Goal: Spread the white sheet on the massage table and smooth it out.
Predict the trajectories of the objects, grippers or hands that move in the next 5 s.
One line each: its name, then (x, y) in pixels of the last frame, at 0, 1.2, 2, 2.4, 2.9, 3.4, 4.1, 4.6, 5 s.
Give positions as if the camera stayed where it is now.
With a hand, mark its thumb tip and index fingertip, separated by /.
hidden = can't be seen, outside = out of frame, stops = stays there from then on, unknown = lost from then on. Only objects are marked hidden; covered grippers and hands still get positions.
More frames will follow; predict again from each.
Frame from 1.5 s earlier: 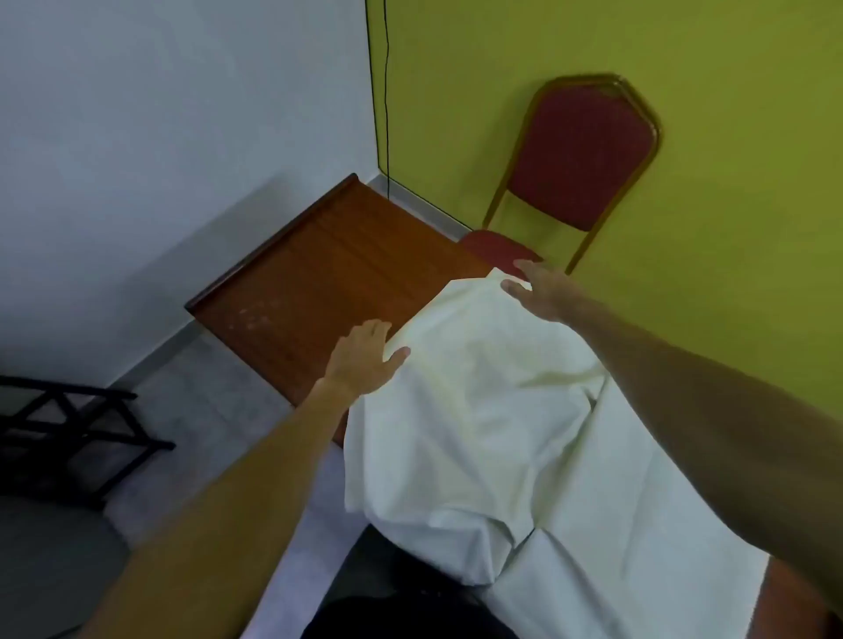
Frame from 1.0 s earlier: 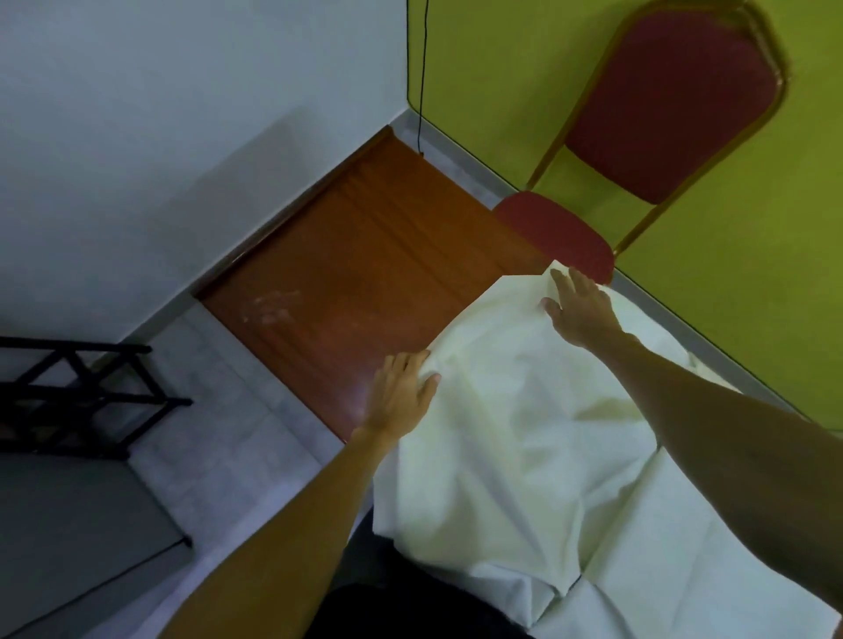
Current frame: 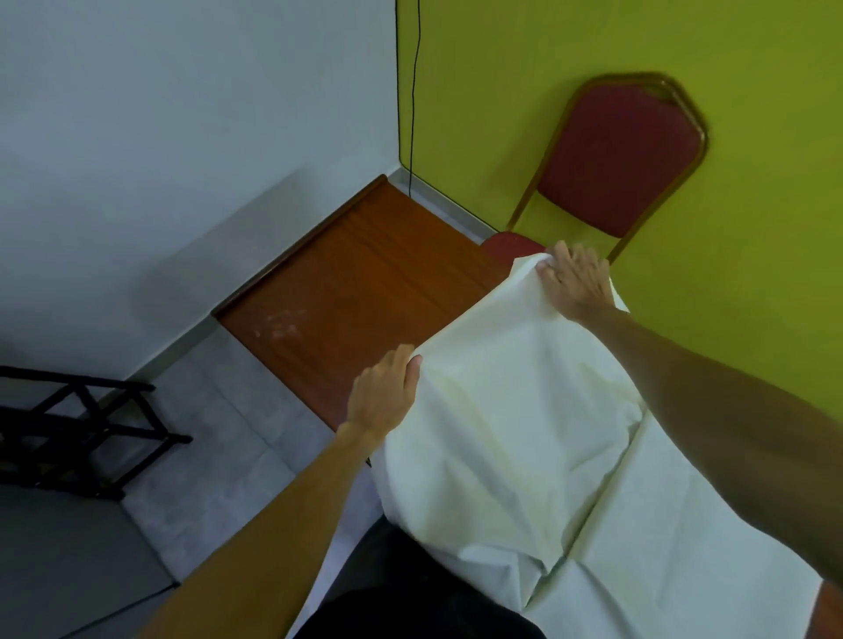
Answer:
white sheet: (580, 468) (389, 326) (395, 328) (396, 339) (406, 339) (413, 336) (373, 267) (399, 305) (410, 323)
left hand: (417, 358)/(410, 355) (219, 239)/(209, 240) (263, 283)/(256, 267) (326, 257)/(321, 228) (359, 243)/(357, 214) (356, 244)/(353, 216) (331, 174)/(325, 151) (334, 216)/(329, 194) (330, 226)/(328, 209)
right hand: (547, 262)/(560, 266) (359, 140)/(373, 145) (347, 226)/(364, 208) (371, 217)/(384, 207) (395, 198)/(407, 208) (408, 214)/(419, 213) (393, 104)/(400, 110) (377, 198)/(405, 192) (404, 230)/(418, 222)

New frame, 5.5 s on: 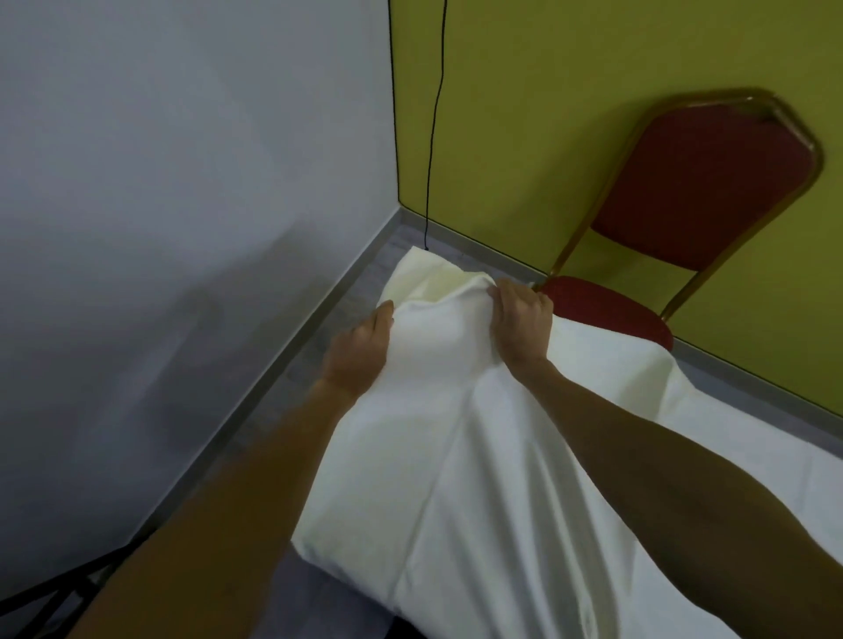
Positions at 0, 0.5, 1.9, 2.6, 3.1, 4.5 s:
white sheet: (540, 468) (529, 465) (588, 526) (607, 530) (627, 544) (682, 584)
left hand: (387, 343)/(378, 315) (372, 332)/(352, 303) (412, 425)/(393, 381) (425, 430)/(402, 383) (538, 415)/(524, 368) (600, 508)/(576, 442)
right hand: (506, 289)/(500, 295) (461, 293)/(483, 276) (499, 393)/(525, 364) (522, 404)/(552, 370) (644, 427)/(680, 406) (679, 537)/(719, 505)

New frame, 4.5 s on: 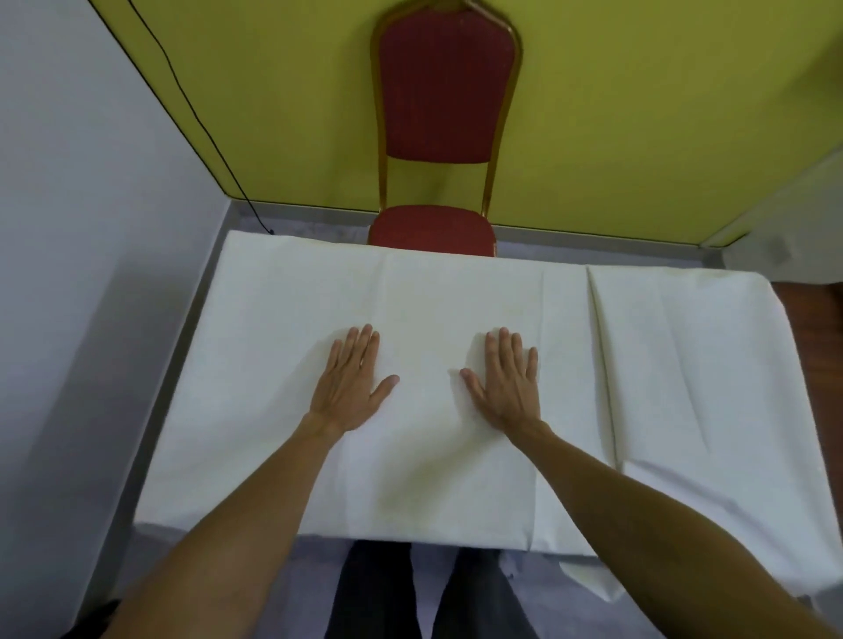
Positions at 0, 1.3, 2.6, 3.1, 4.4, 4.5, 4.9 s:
white sheet: (474, 402) (548, 436) (672, 409) (731, 427) (738, 421) (733, 424) (646, 404)
left hand: (392, 375)/(370, 335) (691, 448)/(663, 389) (784, 385)/(796, 378) (842, 353)/(835, 351) outside outside/(824, 330) (728, 360)/(707, 338)
right hand: (467, 370)/(493, 335) (760, 484)/(781, 456) (838, 513)/(832, 527) outside outside outside (751, 508)/(757, 491)

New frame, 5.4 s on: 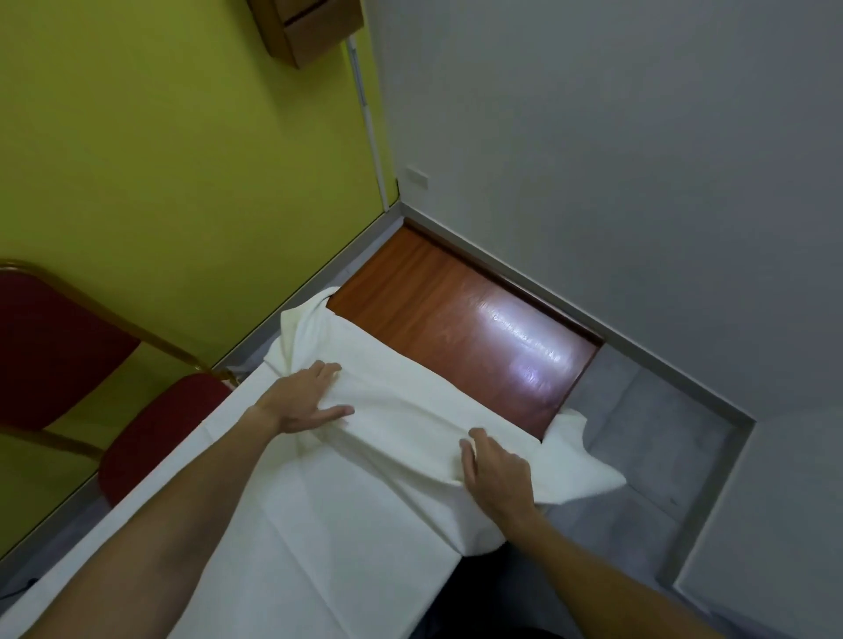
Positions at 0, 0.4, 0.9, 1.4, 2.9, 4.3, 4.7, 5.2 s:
white sheet: (323, 494) (345, 476) (354, 467) (391, 438) (483, 300) (348, 478) (350, 466) (345, 475)
left hand: (350, 404)/(337, 368) (384, 351)/(386, 340) (385, 337)/(382, 340) (444, 278)/(432, 283) (495, 152)/(486, 130) (414, 399)/(378, 391) (416, 400)/(377, 392) (450, 427)/(411, 414)
right hand: (464, 442)/(472, 443) (510, 430)/(513, 428) (508, 429)/(515, 433) (482, 351)/(488, 365) (658, 225)/(676, 218) (456, 388)/(443, 354) (487, 360)/(467, 326) (492, 403)/(477, 366)

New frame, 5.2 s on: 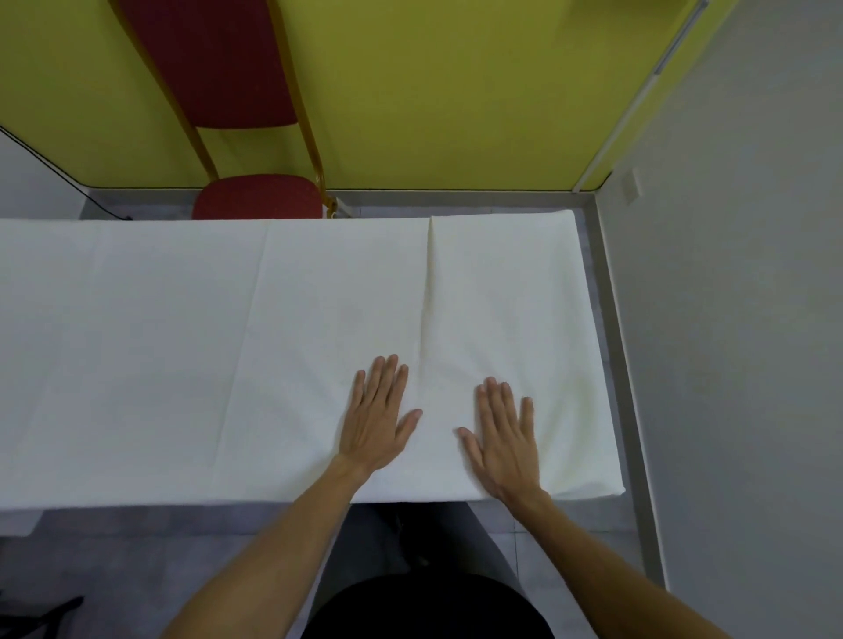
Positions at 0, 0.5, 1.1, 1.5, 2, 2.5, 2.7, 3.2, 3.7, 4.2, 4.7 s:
white sheet: (310, 358) (307, 360) (364, 353) (372, 353) (337, 356) (289, 367) (276, 378) (272, 394) (277, 385) (272, 379) (273, 377)
left hand: (414, 410)/(399, 369) (396, 355)/(382, 322) (418, 262)/(403, 235) (417, 263)/(402, 235) (422, 357)/(398, 323) (396, 475)/(379, 433) (331, 506)/(309, 464) (364, 491)/(345, 443) (363, 472)/(345, 425) (358, 479)/(341, 434) (356, 499)/(338, 456)
right hand: (465, 429)/(487, 390) (468, 359)/(487, 326) (463, 272)/(471, 240) (519, 258)/(537, 229) (514, 369)/(541, 335) (521, 462)/(541, 420) (530, 459)/(548, 415) (482, 453)/(504, 407) (475, 449)/(505, 407) (474, 459)/(504, 416) (473, 486)/(503, 442)

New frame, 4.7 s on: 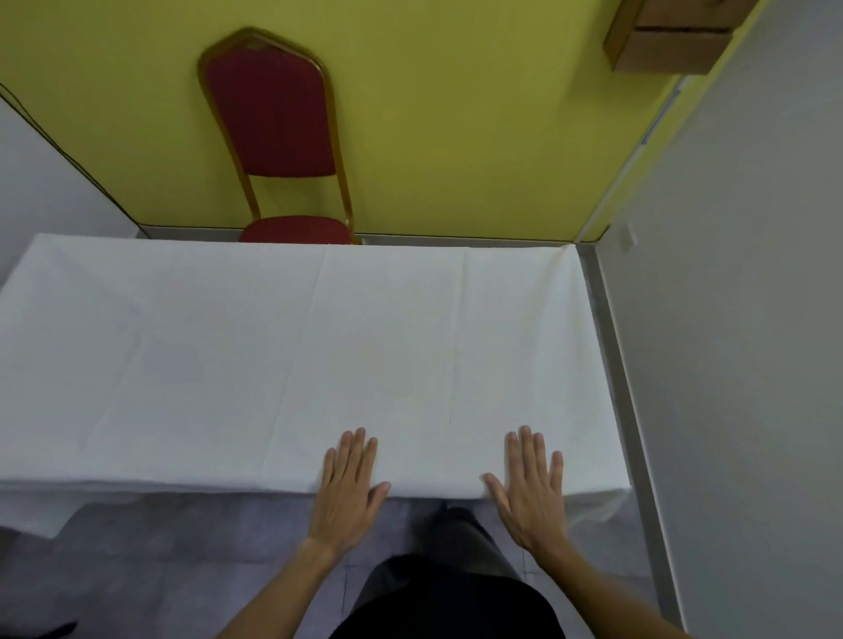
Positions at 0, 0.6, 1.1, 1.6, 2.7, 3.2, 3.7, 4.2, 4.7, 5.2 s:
white sheet: (316, 369) (324, 361) (339, 360) (346, 356) (367, 355) (297, 356) (247, 362) (211, 356) (228, 360) (287, 360)
left hand: (383, 483)/(368, 445) (399, 438)/(383, 406) (397, 440)/(381, 403) (464, 422)/(432, 402) (466, 422)/(428, 436) (301, 421)/(271, 425) (193, 419)/(158, 429) (120, 422)/(77, 430) (120, 419)/(79, 428) (253, 395)/(219, 407)
right hand: (490, 477)/(517, 439) (505, 428)/(523, 393) (457, 461)/(462, 420) (493, 422)/(486, 385) (459, 296)/(444, 273) (316, 372)/(299, 358) (216, 361)/(200, 343) (158, 298)/(144, 278) (178, 383)/(165, 365) (298, 319)/(288, 294)

